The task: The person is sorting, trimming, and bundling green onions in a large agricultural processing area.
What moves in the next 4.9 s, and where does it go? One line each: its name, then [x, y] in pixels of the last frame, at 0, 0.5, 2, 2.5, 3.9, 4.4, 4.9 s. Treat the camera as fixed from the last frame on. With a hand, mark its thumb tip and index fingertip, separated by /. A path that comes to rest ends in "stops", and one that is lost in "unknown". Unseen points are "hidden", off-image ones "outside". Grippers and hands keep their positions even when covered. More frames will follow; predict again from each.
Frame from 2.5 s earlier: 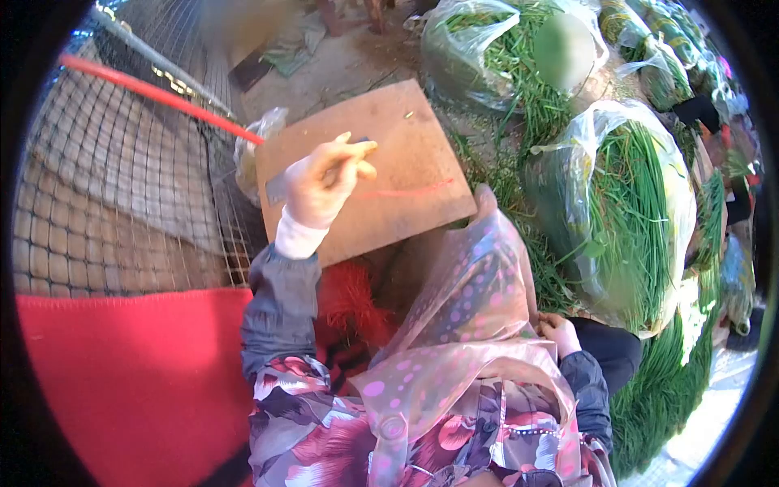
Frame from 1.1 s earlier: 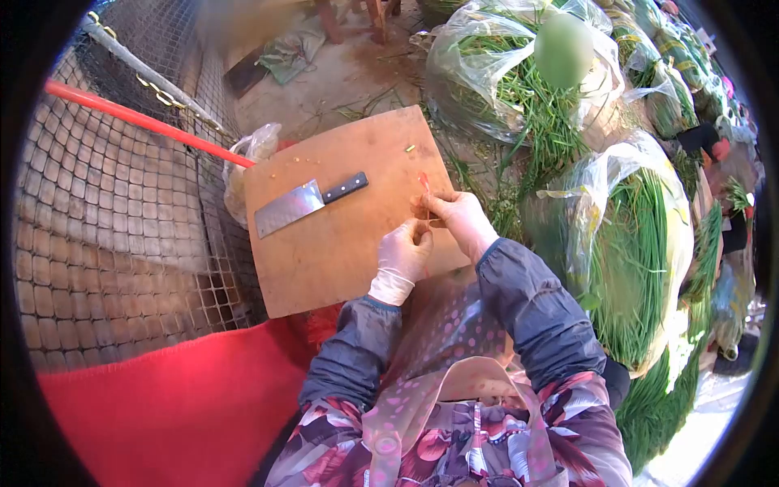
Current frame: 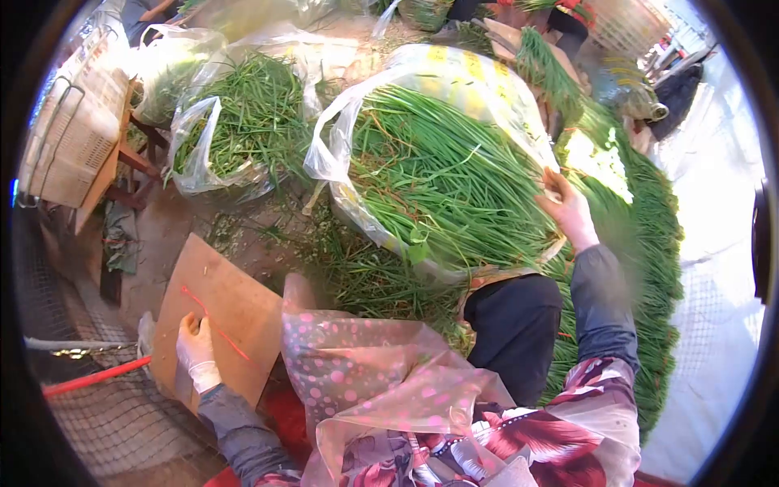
bunch of green onions: hidden [420, 133] [447, 126] [463, 137] [450, 276] [458, 285] [290, 273]
left hand: [205, 315]/[191, 309] [404, 251]/[397, 236] [382, 215]/[381, 198] [459, 128]/[461, 109] [421, 279]/[450, 263] [466, 339]/[461, 295] [393, 331]/[377, 284]
right hand: [537, 195]/[549, 169] [400, 130]/[411, 74] [459, 131]/[462, 68] [468, 180]/[478, 79] [459, 369]/[439, 346] [517, 276]/[463, 269] [379, 320]/[367, 252]

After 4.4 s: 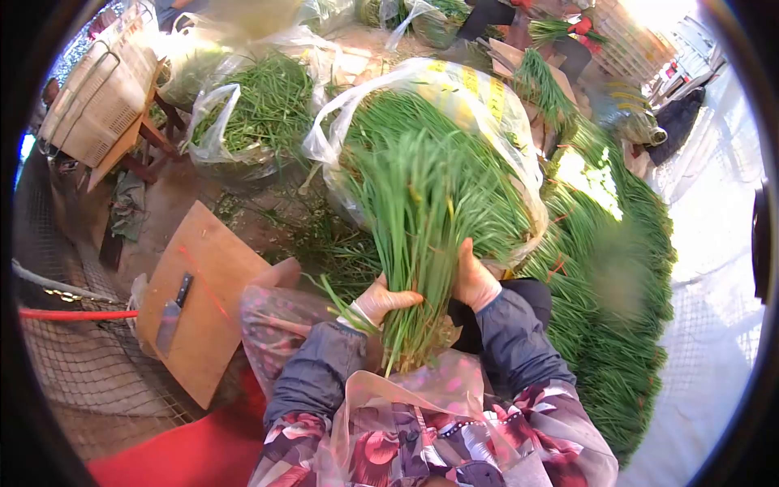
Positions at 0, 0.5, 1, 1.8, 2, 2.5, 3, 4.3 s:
bunch of green onions: [416, 243] [274, 206] [376, 249] [349, 309] [311, 285] [308, 298] [299, 344] [290, 343]
left hand: [420, 293]/[421, 256] [353, 276]/[343, 228] [388, 266]/[381, 246] [341, 296]/[365, 290] [325, 313]/[332, 304] [338, 374]/[325, 349] [291, 419]/[286, 391] [262, 392]/[250, 362]
right hand: [469, 237]/[425, 236] [342, 264]/[339, 201] [367, 262]/[357, 244] [371, 318]/[348, 299] [376, 304]/[350, 306] [316, 288]/[298, 286] [378, 197]/[367, 196] [333, 258]/[330, 260]

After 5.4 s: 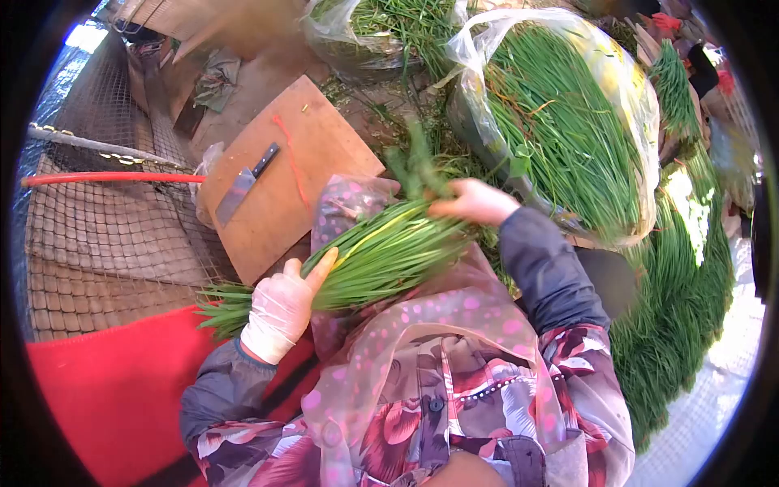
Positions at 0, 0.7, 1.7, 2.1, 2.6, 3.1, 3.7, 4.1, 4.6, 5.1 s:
bunch of green onions: [359, 265] [362, 274] [358, 243] [373, 239] [371, 243] [362, 247] [370, 251] [376, 249] [379, 259] [368, 259]
left hand: [294, 289]/[329, 248] [306, 291]/[343, 269] [316, 310]/[312, 257] [332, 294]/[328, 246] [336, 311]/[326, 249] [336, 318]/[339, 274] [344, 315]/[339, 266] [344, 315]/[331, 262] [336, 318]/[327, 262] [334, 329]/[346, 298]
right hand: [441, 202]/[445, 195] [472, 189]/[480, 182] [484, 160]/[475, 161] [433, 186]/[447, 157] [485, 142]/[479, 140] [500, 155]/[496, 156] [417, 173]/[438, 150] [454, 132]/[461, 138] [434, 164]/[435, 160] [498, 148]/[491, 151]

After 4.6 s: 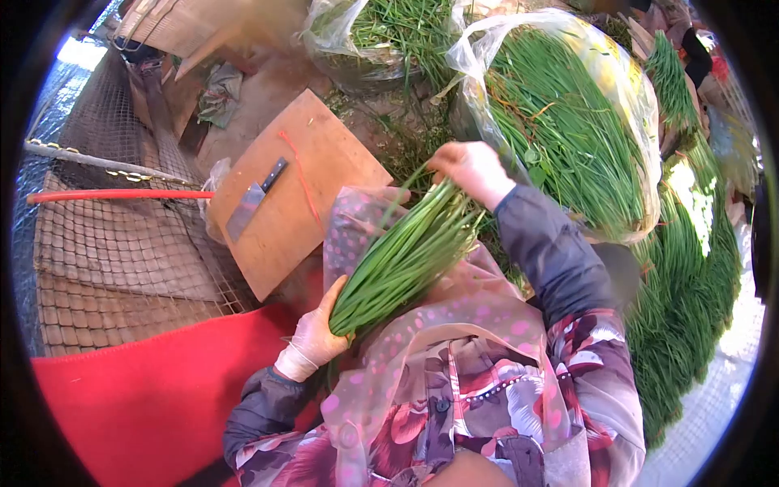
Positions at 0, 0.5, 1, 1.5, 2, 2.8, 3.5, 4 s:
bunch of green onions: [392, 268] [381, 269] [383, 266] [382, 262] [384, 259] [381, 250] [364, 269] [373, 265]
left hand: [352, 328]/[341, 273] [351, 338]/[361, 307] [360, 335]/[366, 307] [359, 336]/[365, 308] [368, 334]/[369, 299] [372, 318]/[375, 289] [347, 330]/[355, 305] [361, 330]/[360, 296]
right hand: [441, 173]/[442, 169] [502, 154]/[495, 158] [426, 202]/[427, 168] [490, 150]/[491, 152] [434, 200]/[447, 182] [465, 200]/[473, 159] [494, 169]/[499, 170] [453, 201]/[467, 199]

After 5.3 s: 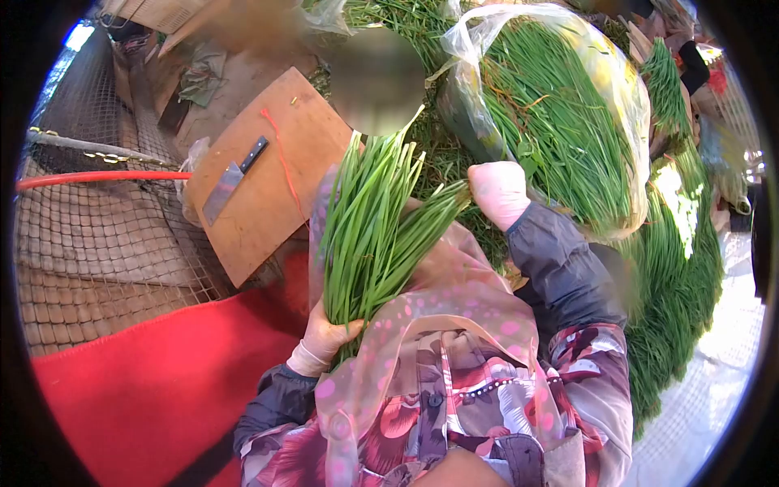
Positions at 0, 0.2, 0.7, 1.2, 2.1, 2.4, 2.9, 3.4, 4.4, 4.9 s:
bunch of green onions: [371, 243] [375, 245] [379, 242] [374, 236] [364, 230] [365, 228] [360, 228] [342, 238] [375, 238] [384, 230]
left hand: [367, 320]/[359, 282] [373, 317]/[365, 276] [369, 318]/[363, 278] [357, 314]/[359, 283] [361, 298]/[365, 274] [345, 293]/[358, 289] [325, 303]/[337, 314] [325, 316]/[338, 322] [374, 325]/[304, 249] [394, 316]/[390, 282]
right hand: [470, 187]/[473, 187] [422, 274]/[425, 265] [456, 151]/[448, 152] [473, 136]/[471, 143] [380, 314]/[385, 313] [503, 220]/[502, 224] [459, 199]/[473, 152] [480, 220]/[477, 205] [408, 212]/[379, 197] [484, 145]/[430, 145]

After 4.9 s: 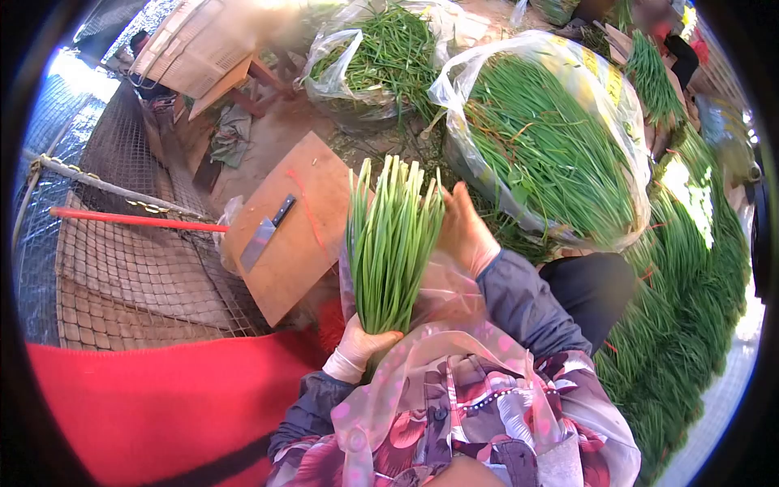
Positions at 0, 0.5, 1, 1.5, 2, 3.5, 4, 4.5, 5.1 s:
bunch of green onions: [389, 262] [373, 266] [402, 239] [392, 236] [377, 241] [354, 277] [303, 286] [313, 259] [242, 132]
left hand: [402, 334]/[398, 305] [378, 327]/[381, 299] [415, 317]/[399, 264] [414, 299]/[413, 284] [391, 302]/[383, 273] [330, 330]/[321, 299] [280, 297]/[281, 263] [356, 367]/[352, 337] [239, 144]/[231, 122]
right hand: [461, 179]/[422, 188] [436, 188]/[427, 185] [423, 200]/[407, 196] [450, 179]/[464, 163] [405, 279]/[409, 278] [489, 135]/[485, 129] [398, 290]/[354, 238] [398, 286]/[380, 230] [293, 179]/[284, 116]

